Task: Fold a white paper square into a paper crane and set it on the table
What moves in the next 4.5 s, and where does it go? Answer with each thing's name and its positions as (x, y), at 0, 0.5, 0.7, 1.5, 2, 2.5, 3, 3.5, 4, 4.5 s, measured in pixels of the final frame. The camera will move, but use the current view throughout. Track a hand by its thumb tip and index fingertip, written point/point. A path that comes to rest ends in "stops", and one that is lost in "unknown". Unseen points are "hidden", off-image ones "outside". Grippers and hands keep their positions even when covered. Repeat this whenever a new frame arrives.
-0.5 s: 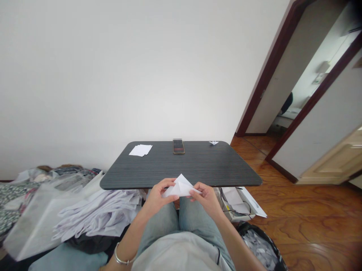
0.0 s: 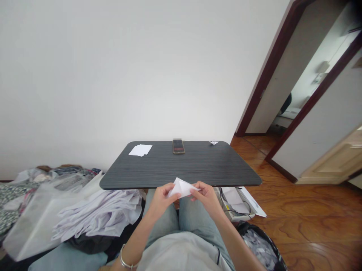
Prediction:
creased white origami paper: (182, 187) (182, 188) (182, 186) (181, 193) (180, 193) (180, 192) (180, 192) (180, 192) (180, 194) (181, 195)
left hand: (181, 194)/(182, 191) (181, 192)/(179, 196) (183, 195)/(182, 195) (182, 199)/(184, 186) (181, 191)/(181, 192) (181, 189)/(177, 192) (179, 188)/(174, 193) (179, 188)/(173, 187) (180, 190)/(177, 186) (180, 190)/(178, 187)
right hand: (190, 190)/(193, 193) (195, 184)/(196, 190) (194, 186)/(195, 189) (191, 192)/(193, 194) (192, 187)/(193, 190) (192, 187)/(194, 189) (192, 186)/(192, 184) (193, 185)/(192, 185) stops

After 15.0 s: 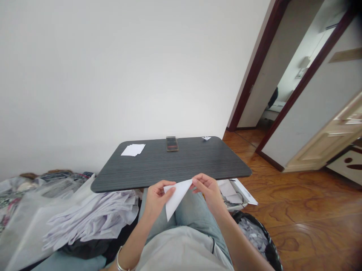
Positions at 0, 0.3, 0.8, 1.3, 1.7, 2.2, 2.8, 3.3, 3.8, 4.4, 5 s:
creased white origami paper: (176, 195) (177, 195) (177, 195) (177, 195) (177, 194) (176, 188) (171, 178) (178, 185) (178, 189) (181, 182) (186, 188)
left hand: (176, 188)/(176, 186) (177, 189)/(176, 186) (176, 189)/(176, 187) (176, 189)/(176, 187) (176, 189)/(176, 186) (176, 187)/(173, 174) (167, 181)/(161, 183) (174, 185)/(166, 172) (176, 187)/(172, 182) (180, 192)/(177, 188) (183, 199)/(182, 194)
right hand: (193, 179)/(192, 182) (191, 181)/(193, 184) (192, 180)/(193, 184) (192, 180)/(193, 184) (196, 176)/(195, 182) (190, 179)/(192, 185) (181, 188)/(183, 189) (180, 186)/(182, 191) (181, 184)/(183, 191) (185, 180)/(187, 184) (185, 181)/(186, 179)

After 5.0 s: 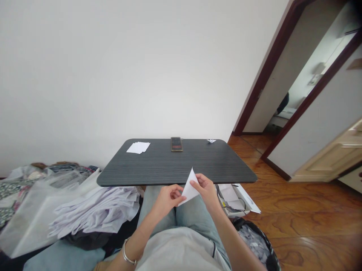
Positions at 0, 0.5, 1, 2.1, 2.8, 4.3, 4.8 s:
creased white origami paper: (191, 188) (194, 188) (193, 190) (185, 189) (183, 186) (185, 181) (187, 180)
left hand: (187, 198)/(186, 194) (187, 204)/(187, 198) (187, 205)/(187, 203) (185, 191)/(183, 191) (185, 187)/(182, 180) (178, 180)/(173, 177) (173, 178)/(168, 180)
right hand: (190, 181)/(191, 179) (194, 178)/(195, 179) (192, 179)/(194, 179) (189, 184)/(190, 187) (188, 184)/(191, 190) (189, 181)/(190, 187) (192, 179)/(192, 184)

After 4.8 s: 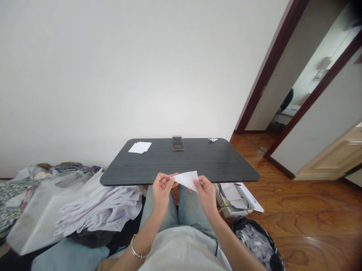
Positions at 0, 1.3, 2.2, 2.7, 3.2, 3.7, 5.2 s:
left hand: (175, 177)/(170, 179) (180, 178)/(178, 176) (175, 178)/(175, 179) stops
right hand: (194, 179)/(193, 184) (193, 180)/(193, 182) (194, 179)/(193, 179) (187, 184)/(188, 181) stops

